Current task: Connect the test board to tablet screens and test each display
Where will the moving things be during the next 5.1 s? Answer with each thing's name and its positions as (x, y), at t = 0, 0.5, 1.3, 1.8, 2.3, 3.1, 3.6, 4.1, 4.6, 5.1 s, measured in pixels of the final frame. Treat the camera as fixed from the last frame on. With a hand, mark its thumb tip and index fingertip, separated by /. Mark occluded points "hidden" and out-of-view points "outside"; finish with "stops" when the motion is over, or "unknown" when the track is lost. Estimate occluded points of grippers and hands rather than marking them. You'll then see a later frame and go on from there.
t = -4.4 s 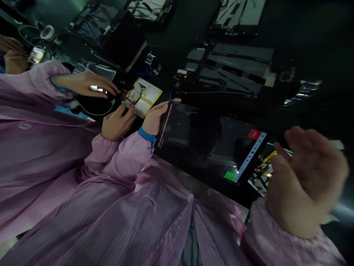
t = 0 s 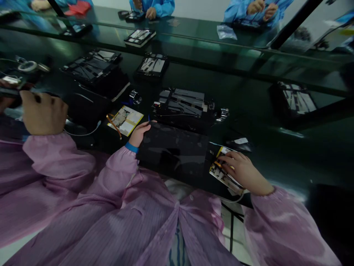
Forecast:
black tablet screen: (173, 152) (173, 152) (172, 151) (170, 152) (175, 154) (180, 151) (180, 151) (180, 151) (179, 153) (175, 155)
yellow-edged test board with ribbon cables: (227, 170) (228, 173) (228, 170) (231, 168) (234, 169) (234, 169) (234, 169) (233, 170) (228, 164) (228, 164)
left hand: (152, 126)/(155, 124) (153, 126)/(155, 124) (152, 125)/(154, 124) (148, 124)/(147, 124) (162, 135)/(159, 124) (210, 181)/(210, 183) (207, 183)/(207, 183) (200, 181)/(203, 179) (175, 146)/(178, 134) (152, 134)/(146, 127)
right hand: (223, 163)/(217, 159) (220, 160)/(216, 163) (223, 160)/(221, 162) (235, 186)/(233, 194) (241, 183)/(236, 186) (215, 183)/(211, 186) (213, 184)/(208, 188) (210, 183)/(202, 185) (251, 174)/(261, 168) (210, 170)/(209, 165)

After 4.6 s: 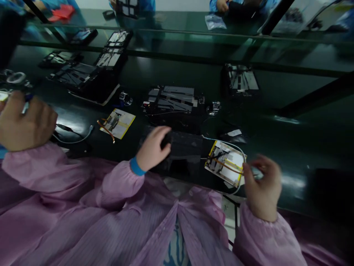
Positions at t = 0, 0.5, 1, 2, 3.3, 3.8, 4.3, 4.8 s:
black tablet screen: (171, 151) (167, 153) (179, 158) (175, 152) stops
left hand: (167, 145)/(169, 132) (141, 135)/(136, 128) (140, 161)/(141, 161) (99, 97)/(108, 106) unknown
right hand: (244, 166)/(253, 159) (203, 165)/(203, 161) (221, 156)/(215, 156) (204, 119)/(217, 105) (199, 136)/(215, 110) (184, 168)/(184, 150) (181, 165)/(184, 146) (180, 165)/(184, 145)

